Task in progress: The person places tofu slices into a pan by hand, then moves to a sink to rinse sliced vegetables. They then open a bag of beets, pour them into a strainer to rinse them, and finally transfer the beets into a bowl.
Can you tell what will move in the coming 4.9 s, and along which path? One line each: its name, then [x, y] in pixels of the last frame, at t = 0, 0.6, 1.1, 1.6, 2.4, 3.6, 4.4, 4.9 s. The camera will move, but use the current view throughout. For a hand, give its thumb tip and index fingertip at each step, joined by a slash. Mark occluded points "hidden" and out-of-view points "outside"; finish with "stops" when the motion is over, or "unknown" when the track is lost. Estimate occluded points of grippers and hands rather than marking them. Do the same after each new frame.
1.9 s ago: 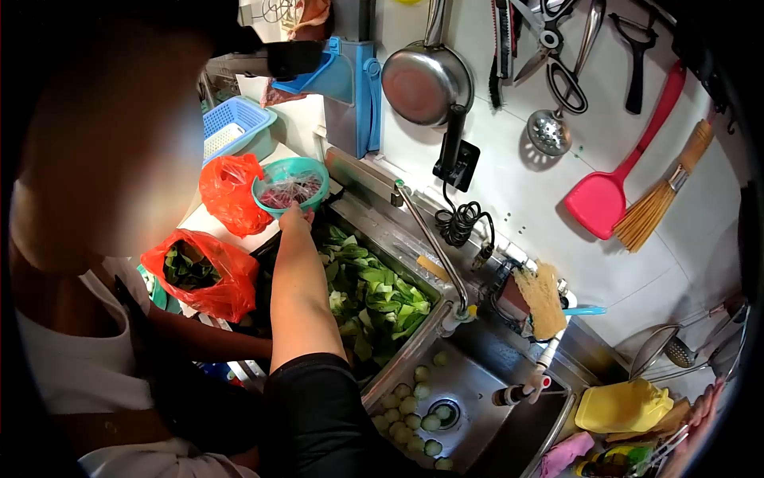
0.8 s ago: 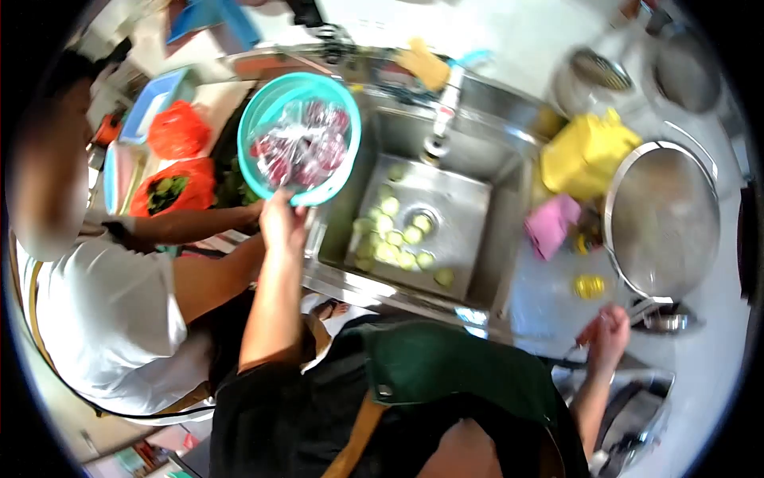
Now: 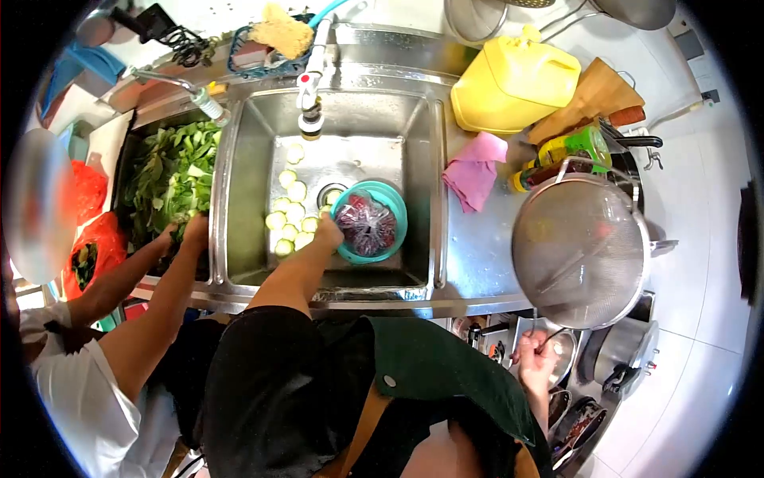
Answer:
teal plastic bowl: [369, 221] [370, 227] [370, 227] [373, 210] [471, 245] [489, 245] stops
clear plastic bag of cups: [365, 222] [382, 224] [296, 207] [302, 215] [302, 215] [307, 212] [306, 213] [330, 220]
metal mesh strainer: [580, 251] [547, 262] [491, 251] [523, 275] [509, 229] [502, 226] stops
left hand: [343, 228]/[339, 221] [369, 219]/[365, 213] [309, 204]/[306, 197] [348, 227]/[346, 229] [439, 251]/[428, 226] [289, 218]/[288, 215] [303, 215]/[301, 210] [330, 212]/[331, 205]
right hand: [523, 340]/[530, 341] [508, 337]/[508, 338] [505, 326]/[509, 321] [501, 347]/[504, 340] [527, 320]/[542, 312] [480, 217]/[484, 214] [392, 287]/[394, 280] [390, 278]/[392, 271]

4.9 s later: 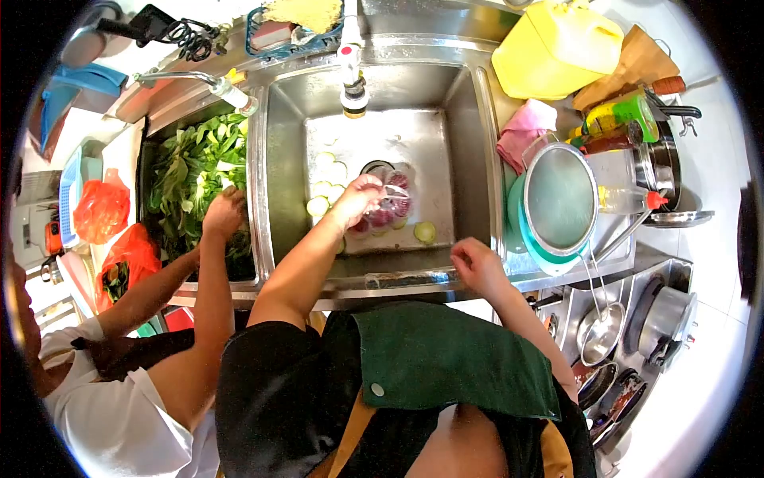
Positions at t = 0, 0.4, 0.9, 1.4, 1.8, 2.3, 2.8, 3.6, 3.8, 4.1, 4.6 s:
clear plastic bag of cups: [382, 201] [426, 211] [427, 209] [427, 210] [426, 210] [424, 208] [426, 208] [426, 206] [424, 205] [425, 205] [425, 211]
left hand: [381, 193]/[380, 185] [426, 213]/[422, 206] [430, 212]/[427, 206] [419, 221]/[421, 213] [427, 214]/[428, 210] [422, 208]/[422, 208] [424, 210]/[424, 213] [420, 217]/[421, 215] [420, 221]/[419, 219] [421, 246]/[409, 239] [402, 258]/[409, 249]
right hand: [455, 259]/[457, 252] [432, 217]/[435, 204] [448, 227]/[448, 228] [449, 208]/[450, 209] [446, 211]/[450, 212] [430, 212]/[434, 209] [435, 202]/[434, 208] [427, 209]/[434, 211] [437, 188]/[439, 187] [438, 197]/[439, 194] [446, 215]/[450, 191]

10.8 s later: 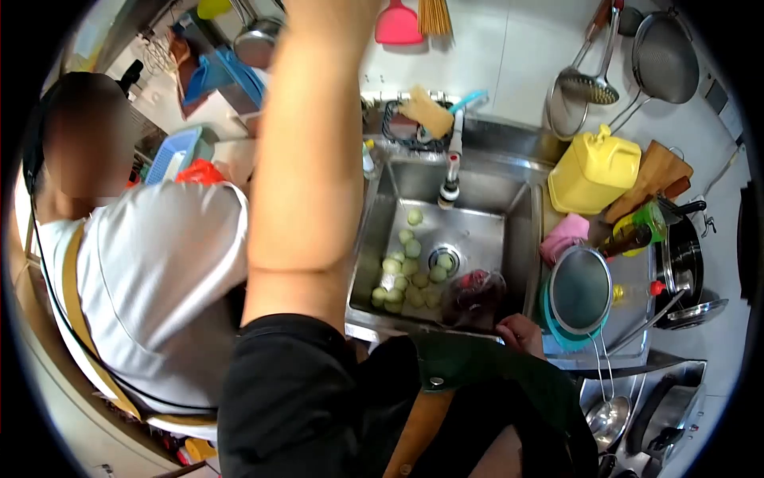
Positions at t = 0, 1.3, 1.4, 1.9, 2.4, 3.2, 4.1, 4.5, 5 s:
small yellow knife: hidden hidden hidden hidden [449, 233] [404, 159] [392, 151] stops
left hand: outside [356, 148]/[347, 150] [353, 146]/[344, 150] [391, 212]/[393, 213] [437, 214]/[441, 215] [388, 153]/[392, 157] [458, 197]/[463, 193] [468, 299]/[470, 294] [515, 303]/[515, 299]
right hand: [504, 331]/[508, 336] [446, 174]/[458, 153] [447, 175]/[456, 152] [463, 173]/[462, 153] [449, 249]/[451, 251] [440, 258]/[442, 256] [500, 323]/[501, 316] [510, 344]/[512, 336] [535, 320]/[551, 298]

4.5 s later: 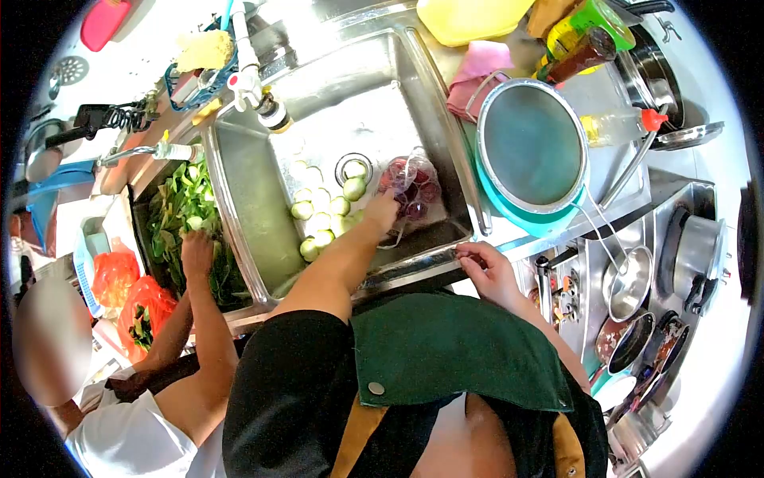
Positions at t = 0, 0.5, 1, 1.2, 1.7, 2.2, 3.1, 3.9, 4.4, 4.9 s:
clear plastic cup: hidden [428, 198] [554, 171] [554, 168] [617, 191] [635, 210] [584, 201] [577, 187] [650, 244] [665, 257]
clear plastic cup: hidden hidden hidden hidden hidden [505, 174] [580, 185] [579, 182] [653, 241] [668, 254]
clear plastic cup: hidden hidden hidden hidden hidden hidden hidden hidden [408, 203] [495, 126]
left hand: [395, 206]/[395, 198] [428, 229]/[423, 226] [403, 180]/[397, 182] [396, 214]/[388, 211] [394, 209]/[390, 208] [490, 187]/[486, 179] [570, 189]/[565, 190] [399, 205]/[397, 208] [404, 207]/[406, 203] [494, 156]/[486, 161]
right hand: [463, 261]/[461, 248] [471, 246]/[484, 203] [549, 192]/[563, 161] [554, 192]/[569, 160] [607, 216]/[625, 200] [623, 233]/[640, 217] [561, 220]/[594, 169] [544, 211]/[583, 152] [635, 266]/[660, 213] [646, 275]/[675, 228]

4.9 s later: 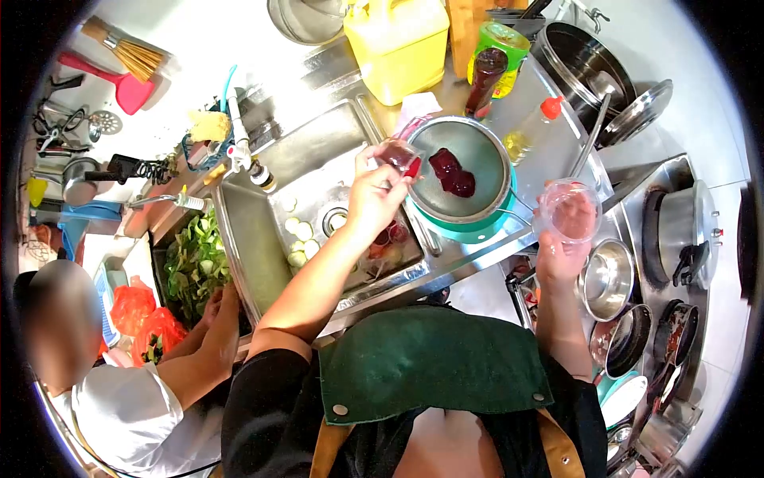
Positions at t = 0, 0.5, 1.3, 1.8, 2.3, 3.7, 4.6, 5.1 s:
clear plastic cup: [567, 214] [489, 183] [380, 203] [452, 212] [509, 219] [452, 193] [532, 229] [557, 227]
clear plastic cup: [569, 210] [486, 181] [377, 201] [454, 212] [510, 217] [451, 191] [533, 229] [558, 226]
clear plastic cup: [399, 159] [423, 156] [365, 196] [456, 211] [511, 217] [450, 190] [534, 230] [560, 226]
clear plastic cup: hidden hidden hidden hidden [357, 213] [447, 189] [536, 230] [561, 226]
clear plastic cup: hidden hidden hidden hidden hidden hidden [367, 225] [419, 169]
left hand: [404, 182]/[396, 186] [413, 157]/[410, 146] [351, 175]/[363, 140] [374, 244]/[376, 247] [357, 234]/[354, 228] [427, 217]/[424, 187] [361, 231]/[360, 227] [422, 193]/[412, 198]
right hand: [543, 234]/[576, 186] [479, 206]/[500, 165] [370, 229]/[378, 177] [412, 238]/[445, 184] [467, 243]/[505, 191] [424, 219]/[452, 167] [497, 249]/[539, 203] [522, 243]/[560, 201]

